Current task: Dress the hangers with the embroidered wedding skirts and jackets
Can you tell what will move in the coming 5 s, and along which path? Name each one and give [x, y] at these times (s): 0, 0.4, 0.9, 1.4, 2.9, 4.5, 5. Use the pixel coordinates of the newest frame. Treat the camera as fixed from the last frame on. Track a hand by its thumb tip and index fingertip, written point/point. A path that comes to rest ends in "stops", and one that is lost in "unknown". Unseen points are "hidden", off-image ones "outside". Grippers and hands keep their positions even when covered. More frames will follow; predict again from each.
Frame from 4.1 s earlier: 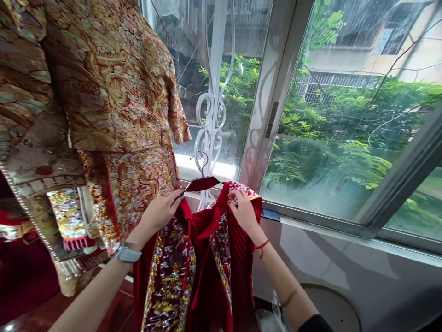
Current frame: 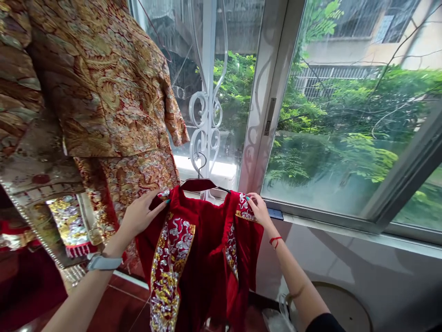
red embroidered skirt: [199, 254] [200, 255] [202, 250] [204, 251] [192, 260] stops
left hand: [166, 201]/[162, 191] [167, 203]/[162, 194] [169, 205]/[166, 197] [169, 205]/[166, 198] [149, 263]/[153, 259] [151, 277]/[152, 283] [133, 307]/[133, 325]
right hand: [247, 197]/[245, 197] [214, 250]/[212, 245] [198, 245]/[199, 245] [137, 326]/[134, 314] [194, 237]/[195, 236] [146, 322]/[143, 319] [169, 260]/[173, 268]

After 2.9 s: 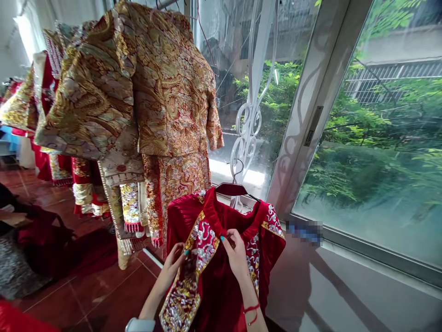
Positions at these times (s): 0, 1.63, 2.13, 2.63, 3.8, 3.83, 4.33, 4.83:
red embroidered skirt: [221, 260] [221, 259] [218, 260] [214, 254] [212, 267] [211, 267] [215, 262] [213, 257]
left hand: [185, 251]/[186, 248] [188, 265]/[187, 270] [171, 287]/[168, 303] [207, 300]/[202, 287] [206, 313]/[213, 308] [205, 312]/[212, 307] [193, 303]/[199, 297] [198, 287]/[199, 281]
right hand: [225, 238]/[225, 237] [178, 304]/[176, 301] [198, 253]/[200, 262] [203, 286]/[205, 291] [222, 264]/[226, 277] [223, 258]/[227, 271] [227, 224]/[226, 234] [270, 217]/[274, 208]

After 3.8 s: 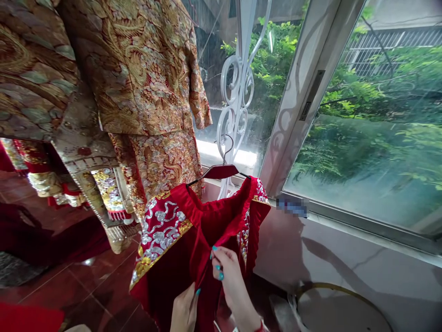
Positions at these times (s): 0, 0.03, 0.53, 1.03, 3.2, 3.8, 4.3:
red embroidered skirt: [202, 249] [201, 249] [203, 246] [202, 240] [213, 229] [212, 236] [210, 244]
left hand: [198, 290]/[205, 284] [197, 289]/[204, 283] [183, 284]/[190, 276] [188, 269]/[190, 264] [176, 155]/[178, 158] [159, 177]/[164, 180] unknown
right hand: [211, 247]/[215, 258] [211, 243]/[216, 253] [214, 209]/[214, 218] [261, 197]/[265, 187] [248, 180]/[239, 173] [246, 182]/[238, 174] [245, 183]/[237, 177]

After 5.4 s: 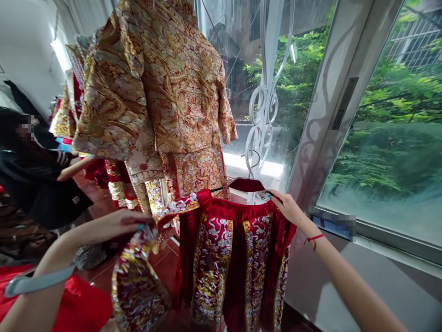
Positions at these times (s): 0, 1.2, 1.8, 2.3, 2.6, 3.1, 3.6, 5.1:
red embroidered skirt: [221, 258] [246, 244] [244, 244] [243, 245] [242, 245] [242, 250] [243, 257] [242, 252]
left hand: [146, 222]/[149, 218] [233, 182]/[231, 175] [233, 180]/[233, 176] [239, 230]/[239, 228] [238, 224]/[239, 223] [233, 250]/[227, 242] [242, 248]/[247, 248] [246, 261]/[251, 261]
right hand: [270, 196]/[263, 190] [297, 221]/[301, 202] [307, 216]/[298, 201] [251, 228]/[245, 223] [245, 219]/[242, 216] [242, 222]/[242, 227] [246, 233]/[246, 239] [253, 241]/[247, 251]

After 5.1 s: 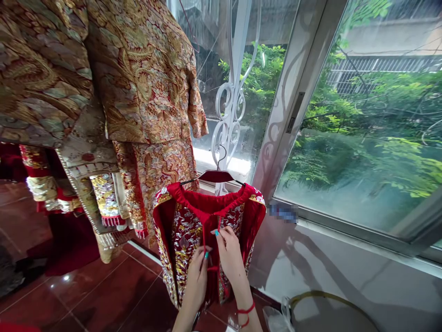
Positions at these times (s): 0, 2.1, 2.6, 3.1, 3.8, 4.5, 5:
right hand: [217, 232]/[211, 242] [198, 196]/[202, 197] [199, 197]/[204, 194] [198, 202]/[203, 198] [203, 203]/[203, 213] [208, 228]/[195, 224] [206, 227]/[195, 228]

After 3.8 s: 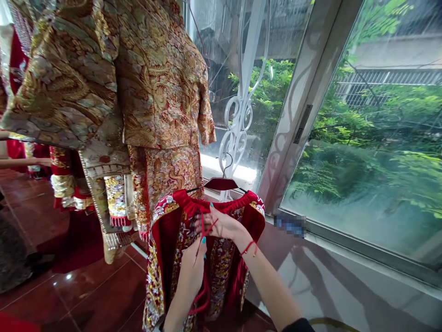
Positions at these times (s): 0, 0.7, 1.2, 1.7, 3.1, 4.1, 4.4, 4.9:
red embroidered skirt: [204, 254] [207, 252] [210, 252] [211, 252] [205, 252] [212, 253] [213, 256] [210, 256]
left hand: [207, 239]/[209, 252] [211, 244]/[210, 267] [201, 243]/[202, 254] [210, 218]/[221, 218] [136, 276]/[133, 269] [206, 223]/[195, 229] [200, 221]/[200, 220] [212, 215]/[216, 203]
right hand: [207, 209]/[207, 220] [211, 235]/[199, 230] [209, 235]/[198, 234] [215, 226]/[207, 230] [237, 218]/[232, 216] [237, 218]/[232, 224] [239, 229]/[233, 231] [217, 206]/[215, 210]

